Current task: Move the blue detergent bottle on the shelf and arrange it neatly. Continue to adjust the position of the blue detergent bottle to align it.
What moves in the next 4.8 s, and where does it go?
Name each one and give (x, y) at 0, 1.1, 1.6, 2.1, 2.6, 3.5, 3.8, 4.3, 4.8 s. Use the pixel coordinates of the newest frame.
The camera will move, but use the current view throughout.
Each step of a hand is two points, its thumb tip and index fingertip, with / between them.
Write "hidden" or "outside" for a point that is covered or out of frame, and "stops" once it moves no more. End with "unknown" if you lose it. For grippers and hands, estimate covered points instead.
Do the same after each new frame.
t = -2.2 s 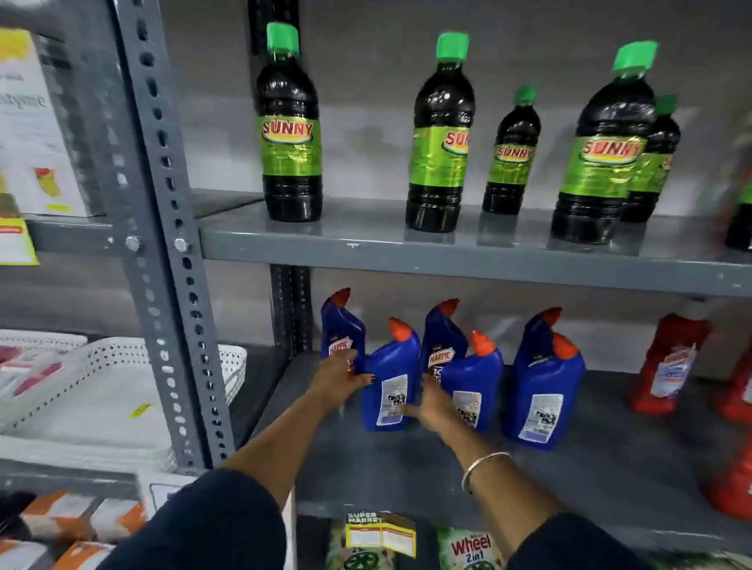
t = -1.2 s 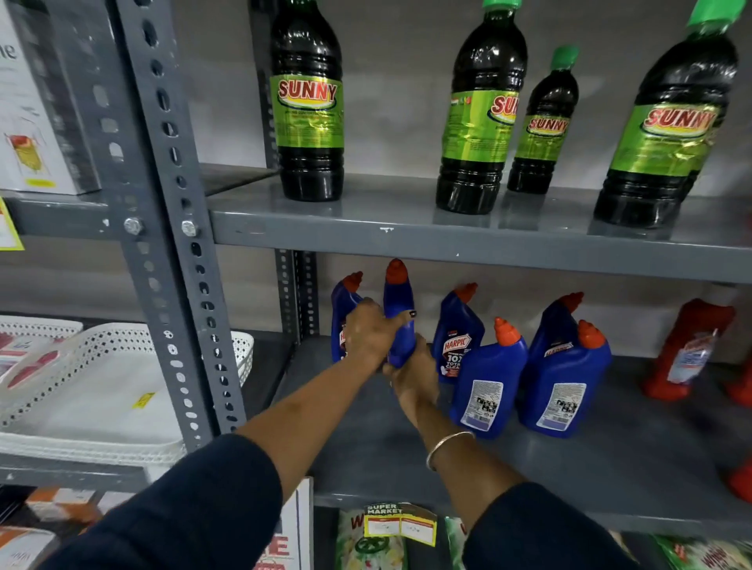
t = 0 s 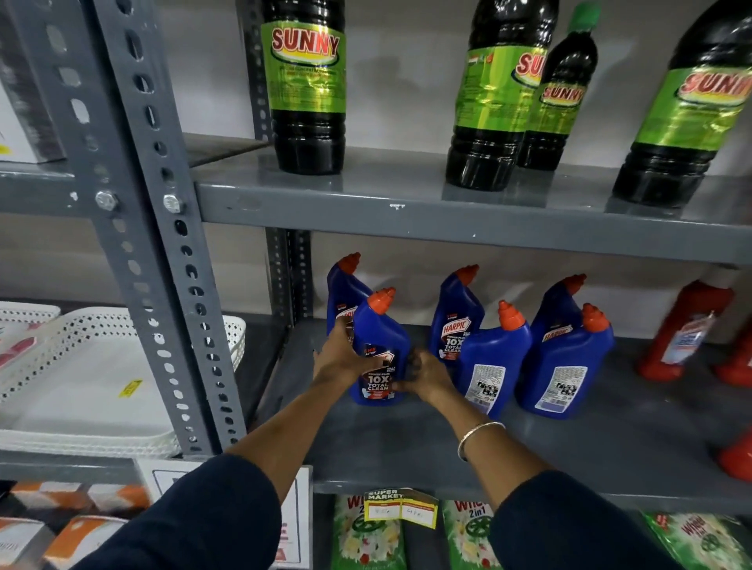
blue Harpic bottle with orange cap: (492, 363) (490, 358) (476, 319) (482, 343) (483, 363) (475, 357) stops
blue Harpic bottle with orange cap: (565, 365) (565, 365) (565, 365) (565, 365) (565, 365) (564, 365) (559, 365) (589, 346) (597, 358)
left hand: (388, 361)/(360, 323) (502, 349)/(488, 328) (503, 305)/(473, 302) (492, 334)/(481, 310) (499, 357)/(481, 327) (575, 364)/(558, 336) (574, 367)/(556, 342) (610, 333)/(581, 324) (591, 342)/(582, 328)
right hand: (391, 391)/(403, 361) (494, 383)/(499, 367) (458, 359)/(483, 336) (488, 382)/(483, 348) (496, 394)/(493, 363) (577, 408)/(581, 385) (564, 396)/(567, 374) (573, 375)/(594, 347) (590, 386)/(590, 360)

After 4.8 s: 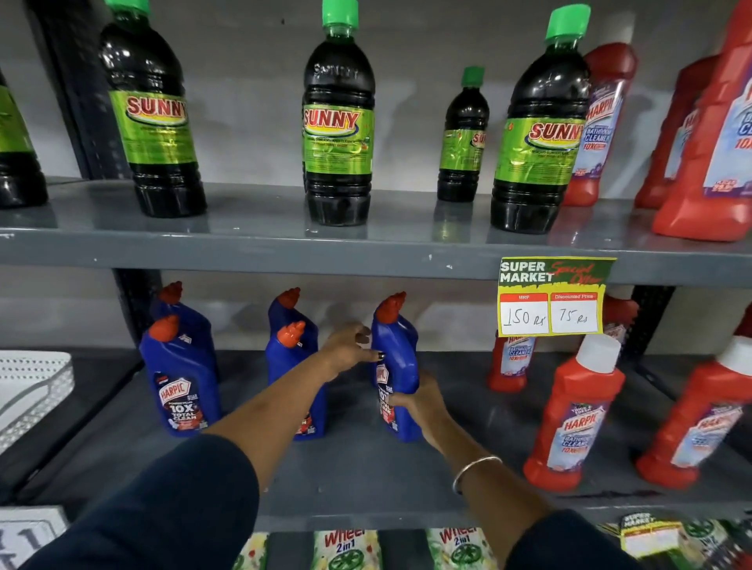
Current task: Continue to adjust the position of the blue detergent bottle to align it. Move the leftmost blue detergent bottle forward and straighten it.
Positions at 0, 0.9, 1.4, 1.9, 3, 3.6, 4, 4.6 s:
blue Harpic bottle with orange cap: (180, 382) (180, 382) (180, 382) (180, 382) (180, 382) (180, 382) (186, 382) (178, 406)
blue Harpic bottle with orange cap: (295, 381) (295, 381) (295, 381) (295, 381) (303, 403) (296, 425) (302, 423) (302, 423)
blue Harpic bottle with orange cap: (397, 373) (381, 384) (386, 404) (389, 424) stops
left hand: (381, 358)/(378, 345) (380, 396)/(365, 377) (377, 426)/(364, 415) (381, 452)/(361, 427) (275, 424)/(271, 416) (216, 446)/(200, 429) (153, 396)/(151, 382) (151, 411)/(154, 403)
right hand: (385, 402)/(392, 376) (383, 415)/(390, 387) (390, 436)/(399, 417) (394, 458)/(411, 459) (290, 434)/(316, 418) (260, 475)/(284, 480) (181, 423)/(229, 389) (178, 433)/(198, 420)

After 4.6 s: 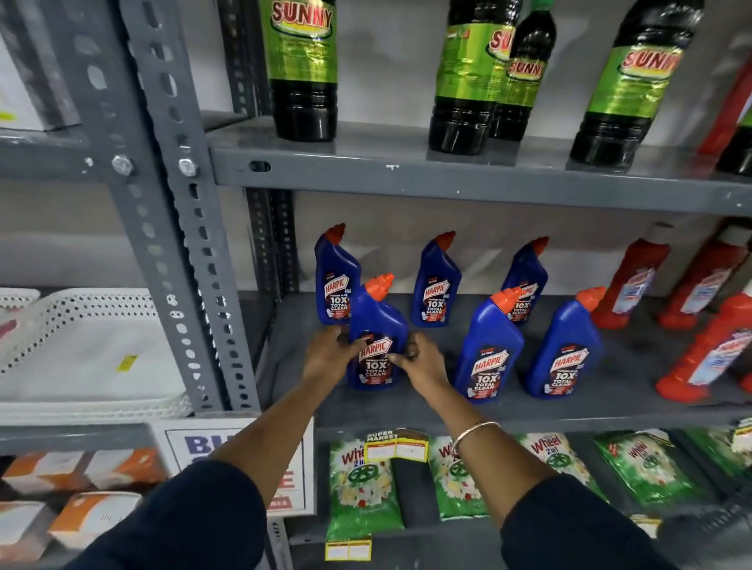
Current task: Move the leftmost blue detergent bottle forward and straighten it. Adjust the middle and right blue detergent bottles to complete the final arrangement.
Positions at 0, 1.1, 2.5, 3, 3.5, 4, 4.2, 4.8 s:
blue Harpic bottle with orange cap: (376, 337) (340, 354) (337, 359) (343, 361) stops
blue Harpic bottle with orange cap: (489, 350) (489, 350) (489, 350) (489, 350) (481, 350) (460, 355) (461, 354) (471, 358)
left hand: (365, 340)/(356, 334) (326, 391)/(316, 364) (325, 395)/(317, 366) (392, 361)/(343, 294) (493, 343)/(474, 316) (474, 350)/(458, 324) (476, 351)/(459, 325) (499, 339)/(458, 297)
right hand: (389, 359)/(400, 348) (345, 392)/(358, 367) (341, 398)/(357, 371) (425, 382)/(476, 352) (490, 387)/(498, 367) (475, 391)/(481, 364) (476, 390)/(482, 365) (505, 370)/(524, 350)

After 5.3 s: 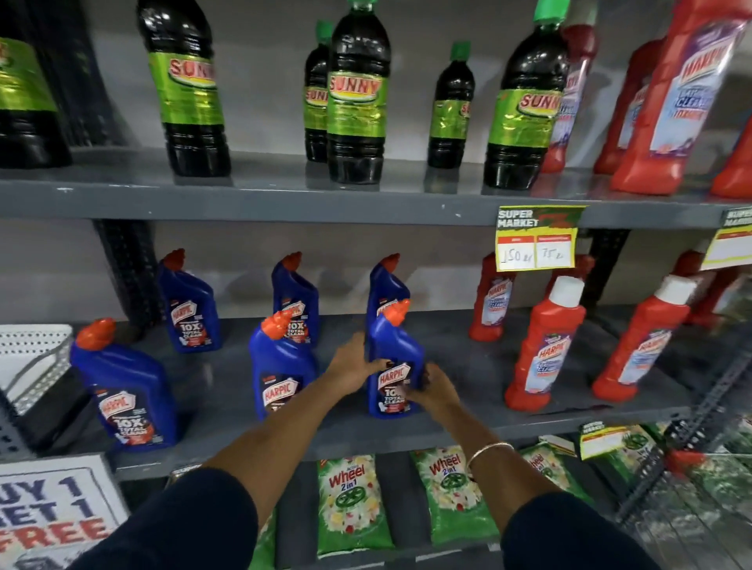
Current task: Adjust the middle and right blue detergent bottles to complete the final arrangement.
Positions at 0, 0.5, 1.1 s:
blue Harpic bottle with orange cap: (394, 363) (408, 366) (409, 369)
left hand: (388, 364)/(377, 344) (402, 372)/(391, 363) (405, 373)/(394, 354)
right hand: (391, 393)/(409, 377) (419, 394)/(424, 373) (421, 395)/(428, 374)

